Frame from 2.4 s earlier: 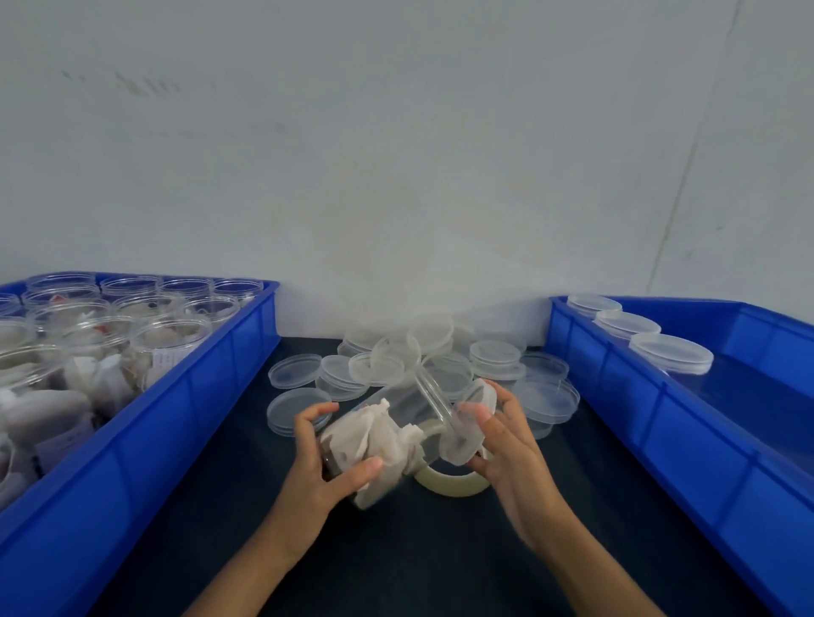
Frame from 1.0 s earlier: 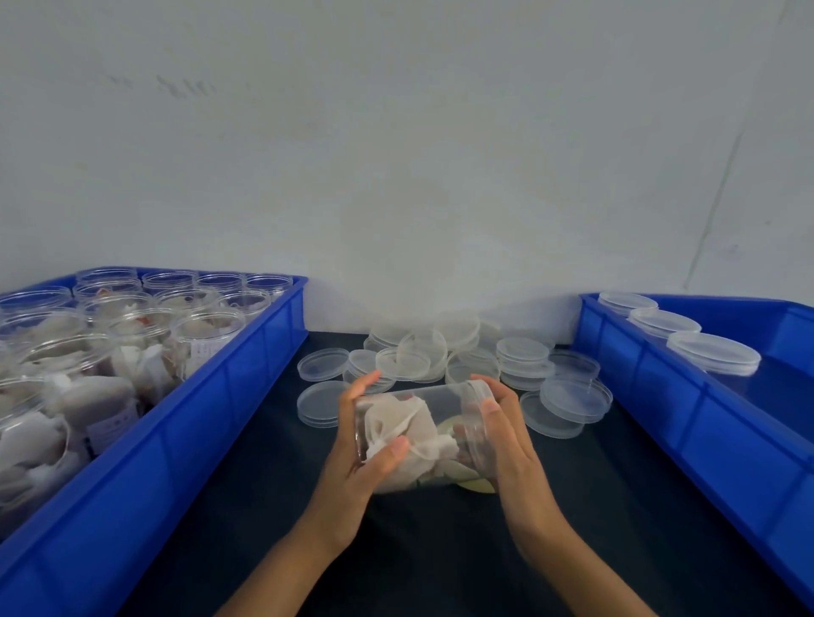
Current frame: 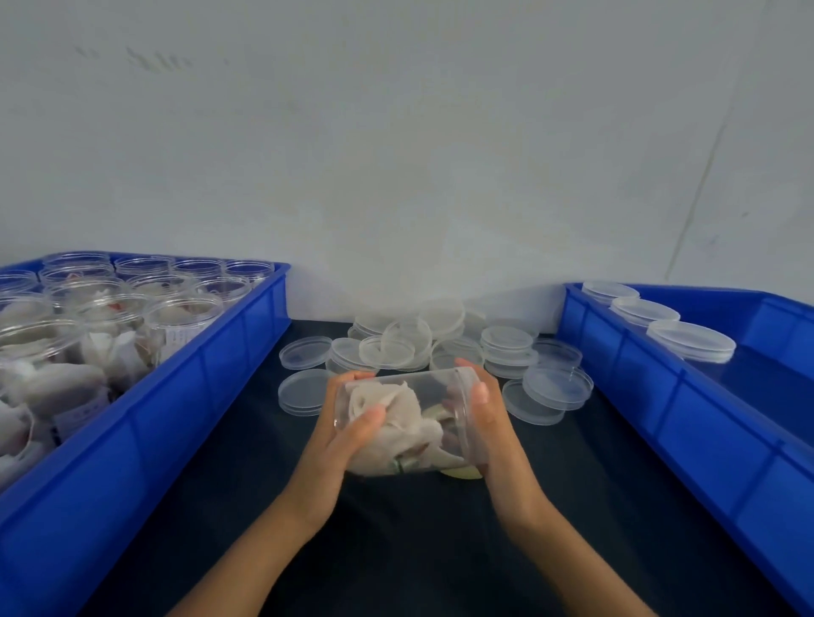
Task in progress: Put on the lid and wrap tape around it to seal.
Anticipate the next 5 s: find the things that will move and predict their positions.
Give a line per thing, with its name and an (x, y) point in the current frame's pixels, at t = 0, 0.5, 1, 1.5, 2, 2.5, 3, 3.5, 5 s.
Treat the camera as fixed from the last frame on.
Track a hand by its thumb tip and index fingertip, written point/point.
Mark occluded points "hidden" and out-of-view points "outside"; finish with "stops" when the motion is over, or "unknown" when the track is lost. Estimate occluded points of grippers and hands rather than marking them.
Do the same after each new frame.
clear plastic jar of tea bags: (404, 424) (400, 417) (404, 426) (405, 421) (400, 415) (370, 411) (378, 419) (377, 412) (377, 412)
translucent round plastic lid: (472, 415) (464, 406) (466, 407) (469, 391) (426, 372) (370, 364) (379, 364) stops
roll of clear yellowish tape: (463, 458) (463, 458) (463, 458) (463, 458) (463, 458) (462, 427) (467, 426) (450, 421) (442, 446)
left hand: (385, 415)/(386, 380) (377, 412)/(379, 376) (374, 402)/(402, 399) (379, 403)/(399, 394) (421, 466)/(376, 389) (402, 450)/(344, 393) (385, 397)/(333, 362) (437, 458)/(438, 425) (409, 435)/(415, 425)
right hand: (466, 389)/(438, 365) (465, 374)/(456, 340) (449, 391)/(452, 353) (461, 383)/(451, 344) (449, 387)/(451, 355) (440, 428)/(449, 437) (453, 438)/(465, 457) (438, 462)/(425, 461) (422, 449)/(444, 466)

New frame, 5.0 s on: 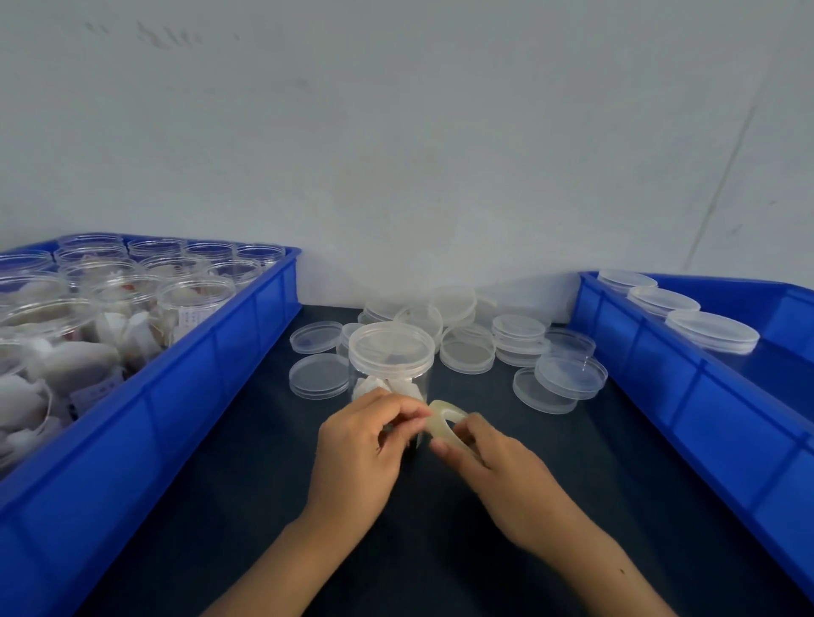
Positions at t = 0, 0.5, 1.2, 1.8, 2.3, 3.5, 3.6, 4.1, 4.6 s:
clear plastic jar of tea bags: (389, 391) (389, 391) (389, 391) (389, 391) (389, 391) (427, 447) stops
translucent round plastic lid: (390, 346) (390, 346) (390, 346) (390, 346) (390, 346) (438, 375) stops
roll of clear yellowish tape: (457, 430) (456, 428) (460, 424) (478, 421) (474, 407) (512, 388) stops
left hand: (421, 419)/(428, 410) (432, 427)/(430, 391) (430, 425)/(426, 427) (440, 417)/(432, 420) (430, 405)/(415, 401) (452, 427)/(425, 343) (455, 428)/(425, 344) (456, 423)/(422, 342) (464, 428)/(425, 356)
right hand: (434, 434)/(455, 451) (449, 427)/(465, 448) (446, 438)/(465, 447) (459, 423)/(464, 411) (463, 407)/(464, 434) (491, 392)/(494, 428) (491, 392)/(492, 426) (483, 388)/(491, 428) (474, 390)/(481, 429)

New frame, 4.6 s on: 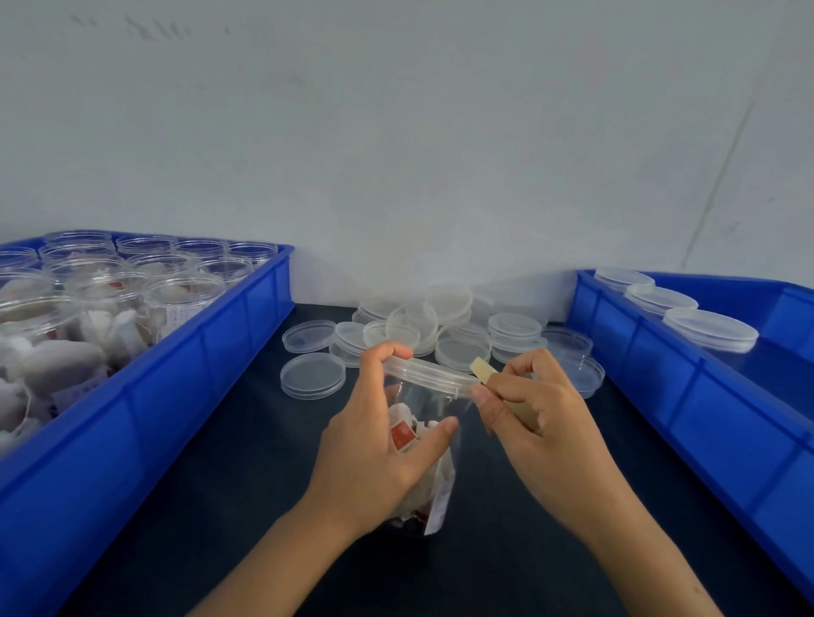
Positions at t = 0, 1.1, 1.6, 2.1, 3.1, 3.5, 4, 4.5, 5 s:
clear plastic jar of tea bags: (420, 453) (413, 451) (416, 455) (418, 456) (404, 451) (380, 445) (390, 453) (396, 454) (403, 450)
translucent round plastic lid: (431, 377) (425, 375) (431, 376) (427, 380) (410, 376) (389, 367) (406, 373) (415, 377) (424, 375)
roll of clear yellowish tape: (507, 393) (501, 387) (500, 385) (492, 389) (477, 404) (471, 409) (491, 389) (495, 393) (501, 459)
left hand: (456, 428)/(417, 355) (472, 415)/(410, 351) (465, 404)/(418, 354) (450, 407)/(411, 360) (457, 414)/(393, 356) (426, 403)/(372, 348) (435, 399)/(376, 339) (433, 406)/(384, 350) (434, 396)/(399, 347)
right hand: (468, 389)/(475, 429) (481, 403)/(492, 435) (476, 402)/(475, 426) (475, 391)/(484, 425) (468, 398)/(451, 410) (462, 399)/(480, 442) (467, 388)/(499, 434) (464, 385)/(493, 430) (450, 405)/(453, 438)

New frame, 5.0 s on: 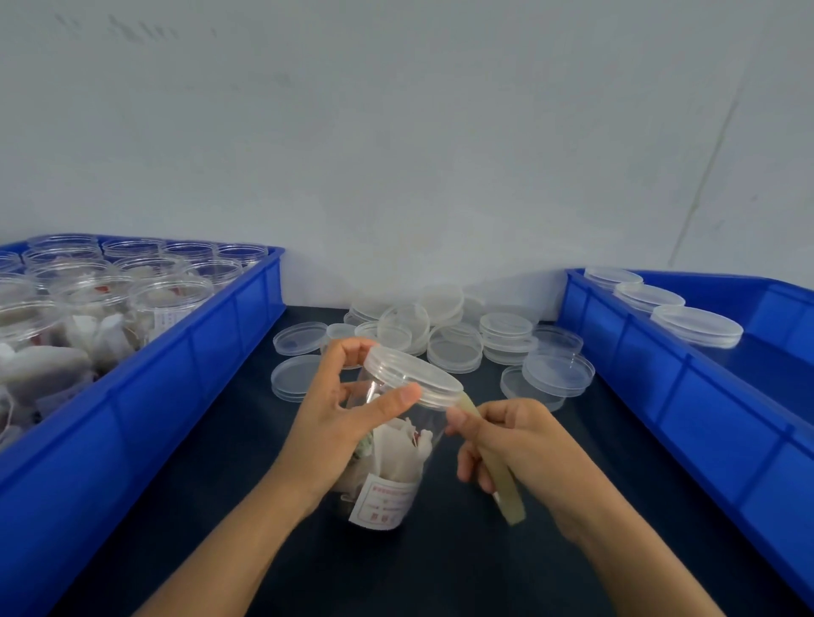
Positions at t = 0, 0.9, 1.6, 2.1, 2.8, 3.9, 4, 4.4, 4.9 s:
clear plastic jar of tea bags: (392, 450) (372, 443) (378, 453) (379, 454) (382, 442) (378, 450) (381, 454) (379, 460) (378, 462)
translucent round plastic lid: (413, 375) (382, 367) (398, 378) (402, 380) (388, 371) (394, 374) (398, 377) (404, 382) (402, 383)
roll of clear yellowish tape: (491, 458) (458, 407) (483, 394) (477, 399) (461, 418) (476, 406) (479, 406) (480, 407) (460, 445)
left hand: (423, 396)/(388, 348) (426, 404)/(363, 346) (425, 417)/(387, 361) (412, 417)/(389, 362) (414, 417)/(365, 354) (418, 421)/(375, 363) (420, 425)/(384, 370) (412, 428)/(396, 369) (408, 428)/(378, 370)
right hand: (440, 405)/(444, 438) (437, 413)/(453, 444) (454, 392)/(484, 428) (449, 399)/(468, 428) (433, 419)/(460, 456) (461, 412)/(472, 432) (469, 410)/(478, 431) (466, 408)/(479, 433) (461, 416)/(462, 436)

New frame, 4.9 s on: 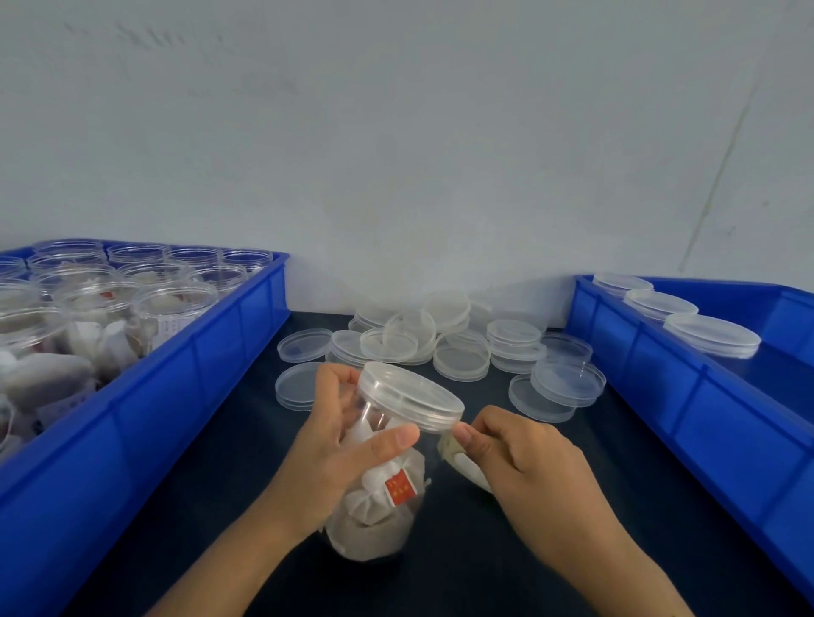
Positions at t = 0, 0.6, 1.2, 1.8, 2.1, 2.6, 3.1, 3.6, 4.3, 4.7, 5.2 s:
clear plastic jar of tea bags: (387, 477) (380, 456) (370, 454) (387, 464) (388, 467) (388, 451) (367, 450) (374, 467) (390, 459) (370, 454) (381, 474)
translucent round plastic lid: (411, 394) (397, 390) (387, 383) (407, 387) (414, 393) (412, 386) (379, 379) (395, 391) (406, 387) (378, 379) (395, 391)
roll of clear yellowish tape: (472, 461) (459, 444) (470, 443) (488, 412) (486, 423) (470, 435) (455, 428) (481, 419) (474, 436) (459, 434) (481, 422)
left hand: (418, 443)/(386, 380) (449, 447)/(369, 350) (438, 437)/(373, 355) (430, 448)/(385, 363) (432, 457)/(390, 371) (455, 449)/(400, 355) (415, 432)/(366, 361) (411, 439)/(391, 373) (427, 439)/(375, 333) (426, 425)/(378, 364) (404, 445)/(402, 377)
right hand: (474, 432)/(473, 450) (429, 432)/(442, 482) (444, 435)/(468, 471) (466, 410)/(485, 443) (476, 424)/(478, 445) (440, 423)/(480, 472) (439, 435)/(466, 472) (461, 425)/(476, 447) (442, 435)/(484, 473) (427, 446)/(466, 480) (454, 423)/(493, 463)

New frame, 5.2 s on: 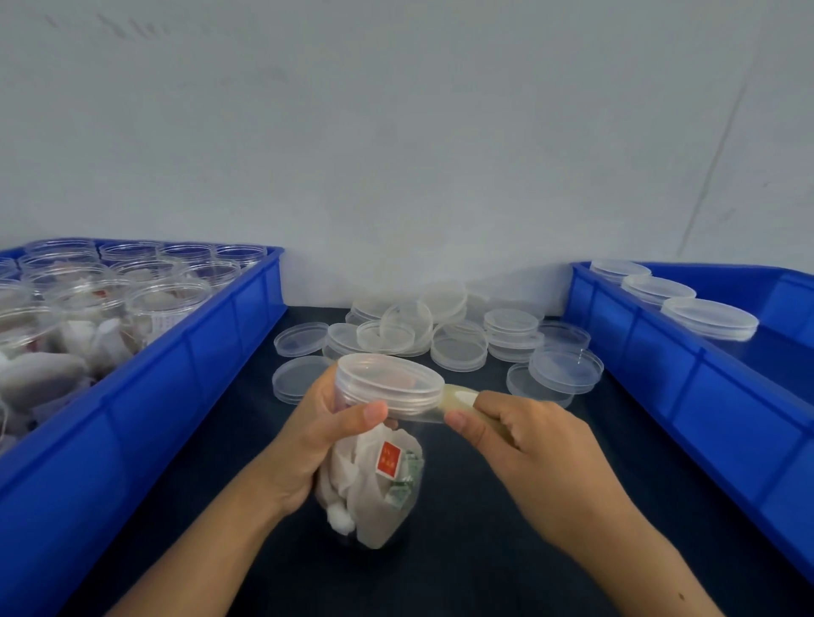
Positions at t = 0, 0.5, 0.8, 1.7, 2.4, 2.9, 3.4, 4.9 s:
clear plastic jar of tea bags: (376, 464) (377, 471) (382, 466) (371, 465) (380, 476) (416, 468) (381, 458) (369, 409)
translucent round plastic lid: (389, 382) (395, 386) (404, 382) (381, 384) (393, 398) (401, 383) (389, 384) (414, 392)
roll of clear yellowish tape: (476, 410) (477, 408) (479, 414) (485, 395) (482, 406) (475, 408) (461, 421) (472, 412)
left hand: (397, 434)/(397, 367) (388, 432)/(385, 366) (364, 364)/(390, 371) (409, 432)/(384, 353) (412, 462)/(378, 365) (458, 467)/(406, 364) (443, 421)/(381, 357) (463, 444)/(389, 344)
right hand: (448, 411)/(488, 450) (451, 407)/(489, 446) (454, 417)/(485, 451) (447, 413)/(464, 430) (451, 425)/(481, 436) (445, 399)/(472, 443) (424, 412)/(465, 452) (448, 417)/(481, 451)

